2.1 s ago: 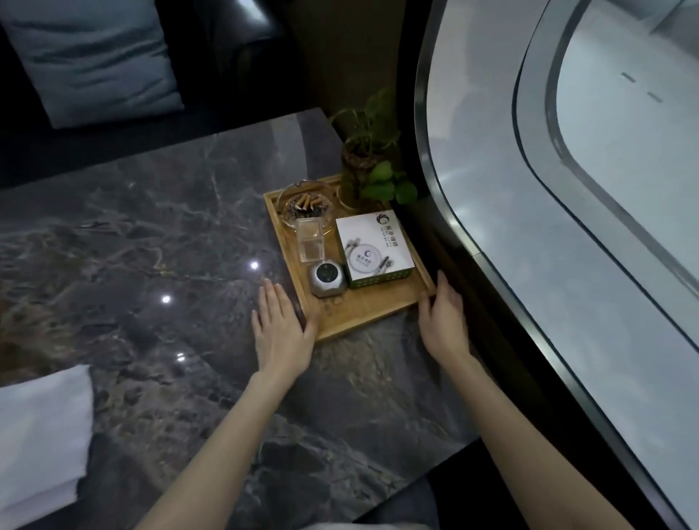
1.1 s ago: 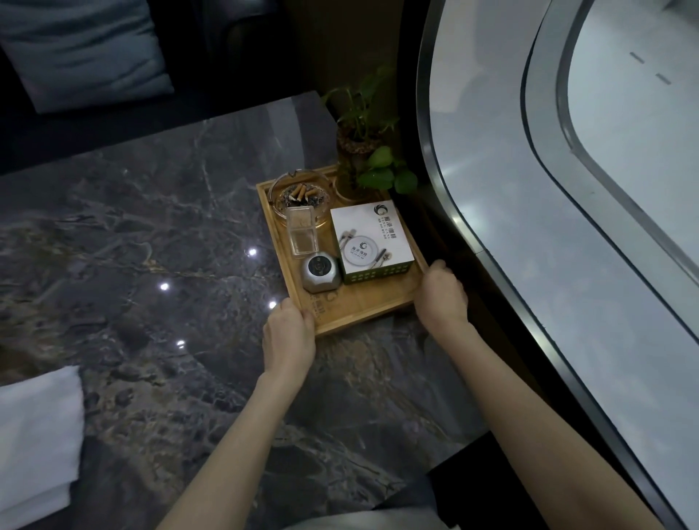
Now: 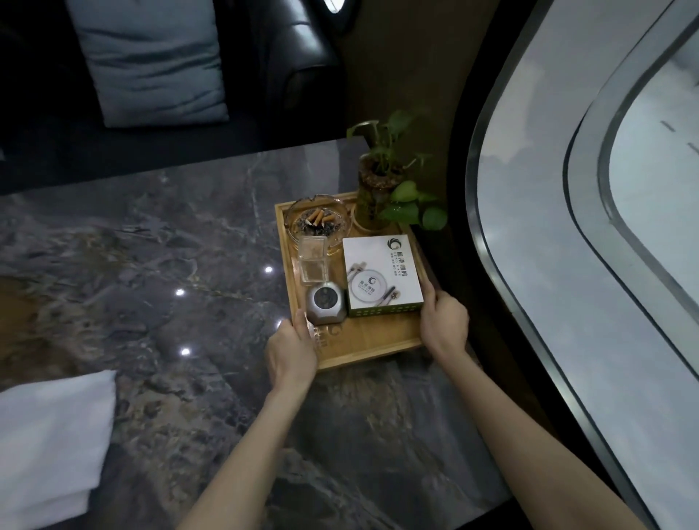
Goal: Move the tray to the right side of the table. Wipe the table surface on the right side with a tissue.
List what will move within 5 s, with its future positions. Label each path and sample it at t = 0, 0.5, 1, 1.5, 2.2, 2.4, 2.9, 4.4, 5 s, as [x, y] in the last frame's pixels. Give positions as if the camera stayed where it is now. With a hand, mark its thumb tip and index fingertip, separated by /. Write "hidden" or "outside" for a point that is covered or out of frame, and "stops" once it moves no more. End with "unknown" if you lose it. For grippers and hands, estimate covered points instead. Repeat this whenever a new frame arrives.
wooden tray with plant and table items: [354, 276] [270, 285] [207, 328] [204, 341] [205, 341] [205, 341] [196, 347] stops
white folded tissue cloth: [46, 446] [46, 446] [46, 446] [46, 446] [46, 446] [46, 446] [46, 446] [66, 415] [191, 320]
left hand: [296, 306]/[303, 328] [189, 328]/[206, 347] [113, 381]/[137, 398] [119, 393]/[140, 413] [112, 423]/[132, 414] [114, 422]/[130, 415] [37, 399]/[58, 418] outside [69, 358]/[74, 325]
right hand: [429, 277]/[424, 299] [352, 285]/[350, 312] [287, 324]/[288, 354] [282, 338]/[282, 370] [269, 353]/[287, 361] [270, 356]/[285, 361] [194, 317]/[210, 330] [23, 405]/[24, 378] [229, 328]/[157, 333]

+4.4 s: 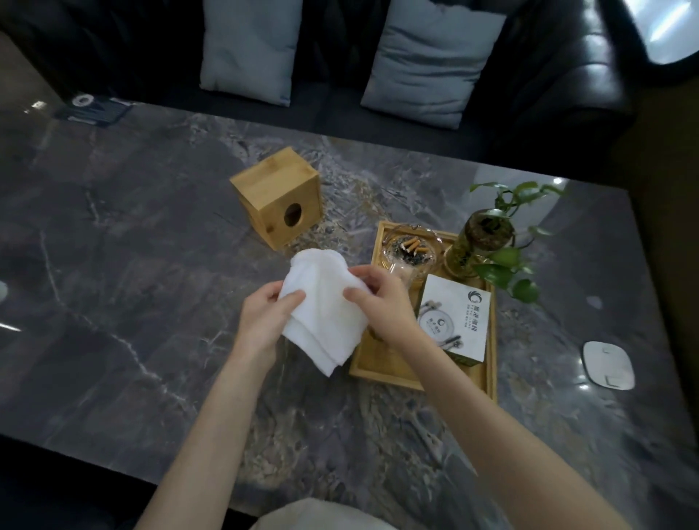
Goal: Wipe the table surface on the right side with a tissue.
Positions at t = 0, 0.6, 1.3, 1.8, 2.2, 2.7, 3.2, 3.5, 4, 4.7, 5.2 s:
white folded tissue cloth: [323, 306] [494, 292] [672, 349] [648, 291] [601, 308] [606, 274] [609, 297] [615, 277] [610, 298] [626, 347] [458, 358]
left hand: [304, 289]/[299, 281] [500, 277]/[505, 256] [582, 349]/[566, 332] [565, 326]/[537, 294] [551, 330]/[528, 299] [548, 330]/[526, 299] [550, 330]/[518, 298] [550, 331]/[518, 299] [555, 325]/[531, 288] [635, 329]/[588, 297] [452, 360]/[445, 342]
right hand: [345, 286]/[344, 268] [557, 313]/[472, 285] outside/[687, 314] [622, 280]/[624, 267] [565, 299]/[612, 284] [578, 266]/[610, 247] [584, 308]/[590, 275] [590, 277]/[602, 254] [595, 300]/[588, 286] outside/[627, 317] [490, 365]/[463, 323]

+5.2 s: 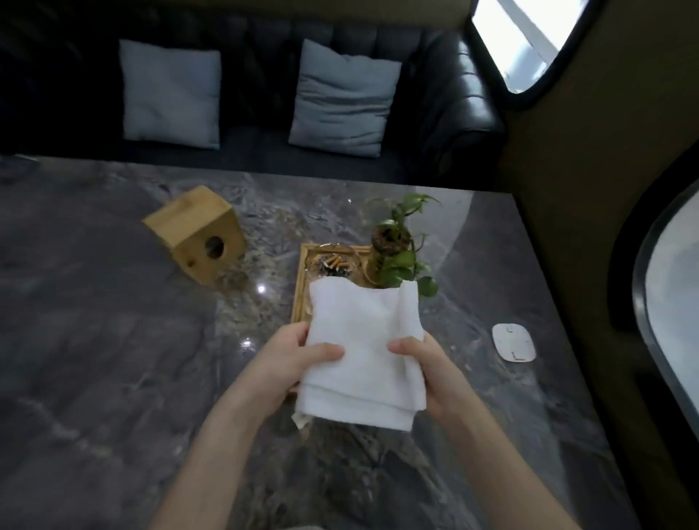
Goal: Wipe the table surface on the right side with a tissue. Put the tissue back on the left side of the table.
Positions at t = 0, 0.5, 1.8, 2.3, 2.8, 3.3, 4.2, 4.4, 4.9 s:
wooden tray with plant and table items: [355, 315] [355, 315] [355, 315] [355, 315] [351, 315] [354, 319] [410, 285] [449, 288] [506, 325]
white folded tissue cloth: [362, 352] [253, 331] [242, 344] [231, 346] stops
left hand: [350, 353]/[347, 339] [212, 324]/[215, 308] [230, 381]/[218, 361] [293, 361]/[286, 367] [290, 359]/[283, 360] [299, 344]/[293, 359] [351, 307]/[348, 330] [391, 308]/[390, 336] [450, 336]/[453, 366]
right hand: [380, 351]/[361, 319] [283, 311]/[276, 308] [262, 385]/[267, 372] [406, 364]/[420, 352] [408, 366]/[415, 370] [415, 355]/[416, 359] [482, 312]/[474, 334] [527, 317]/[514, 336] [581, 359]/[570, 377]

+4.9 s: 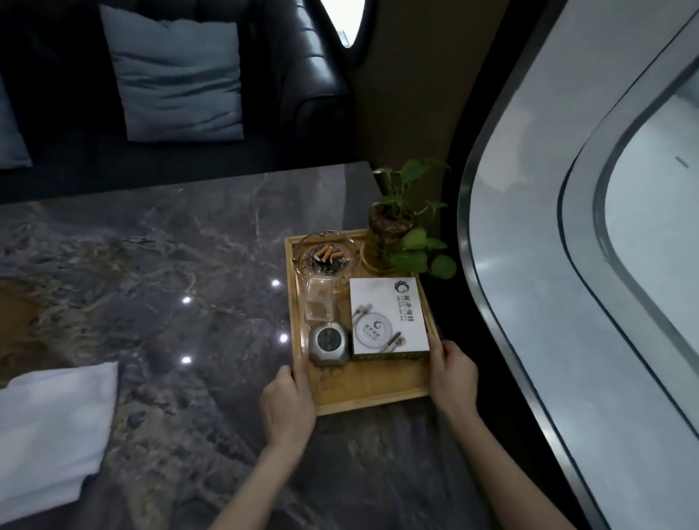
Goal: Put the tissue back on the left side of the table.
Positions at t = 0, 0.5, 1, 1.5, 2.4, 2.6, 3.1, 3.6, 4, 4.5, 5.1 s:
wooden tray with plant and table items: [362, 318] [361, 334] [360, 335] [360, 338] [370, 309] [371, 303] [374, 293] [371, 283] [372, 284] [378, 287] [378, 287]
left hand: [296, 353]/[305, 386] [308, 372]/[316, 397] [316, 373]/[309, 391] [325, 387]/[314, 386] [346, 393]/[314, 346] [352, 381]/[318, 338] [353, 367]/[321, 324] [350, 351]/[320, 313] [351, 353]/[320, 313] [345, 356]/[332, 331] [71, 318]/[82, 340]
right hand: [433, 335]/[430, 352] [434, 344]/[434, 357] [435, 356]/[444, 369] [427, 388]/[443, 366] [402, 390]/[434, 357] [404, 376]/[434, 347] [403, 364]/[435, 337] [399, 353]/[432, 327] [399, 351]/[431, 325] [387, 350]/[414, 337] [114, 306]/[133, 291]

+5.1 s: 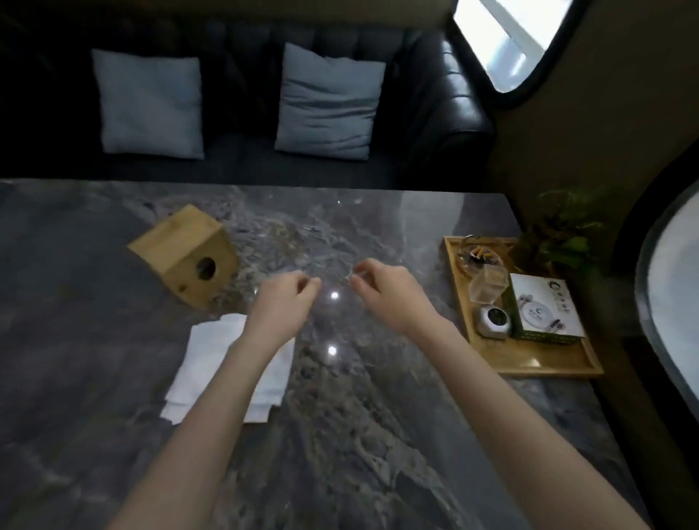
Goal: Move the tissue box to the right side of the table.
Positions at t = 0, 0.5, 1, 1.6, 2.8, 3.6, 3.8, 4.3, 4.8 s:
wooden tissue box: [187, 255] [187, 255] [182, 250] [204, 233] [513, 335] [568, 485] [568, 491] [579, 497] [571, 488]
left hand: [318, 273]/[314, 293] [164, 234]/[114, 225] [153, 243]/[146, 250] [174, 223]/[170, 230] [480, 308]/[445, 292] [532, 469]/[504, 437] [541, 488]/[498, 441] [550, 503]/[488, 419] outside/[498, 426]
right hand: [351, 271]/[352, 263] [230, 222]/[250, 203] [206, 231]/[219, 229] [232, 210]/[238, 212] [575, 326]/[570, 334] [608, 496]/[607, 489] [613, 504]/[607, 486] [663, 522]/[641, 487] [633, 498]/[595, 465]

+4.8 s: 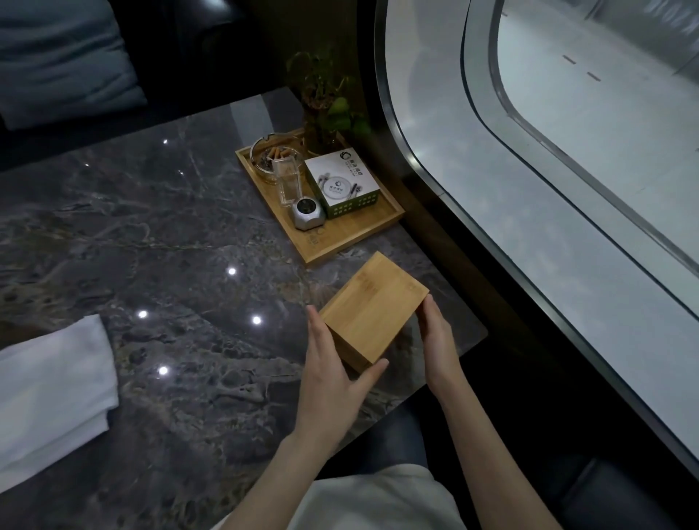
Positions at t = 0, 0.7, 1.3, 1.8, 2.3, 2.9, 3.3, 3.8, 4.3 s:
wooden tissue box: [374, 309] [357, 320] [347, 315] [356, 315] [360, 314] [376, 267] [389, 243] [406, 231] [408, 231]
left hand: [394, 358]/[305, 296] [330, 309]/[336, 309] [314, 305]/[327, 328] [331, 329]/[304, 289] [342, 340]/[315, 301] [357, 288]/[336, 251] [368, 261]/[350, 226] [385, 249]/[369, 215] [387, 246]/[372, 213]
right hand: [425, 290]/[404, 283] [406, 260]/[379, 262] [378, 253]/[370, 287] [357, 347]/[385, 305] [355, 355]/[382, 318] [366, 302]/[392, 277] [376, 281]/[403, 256] [392, 266]/[419, 241] [394, 263]/[419, 237]

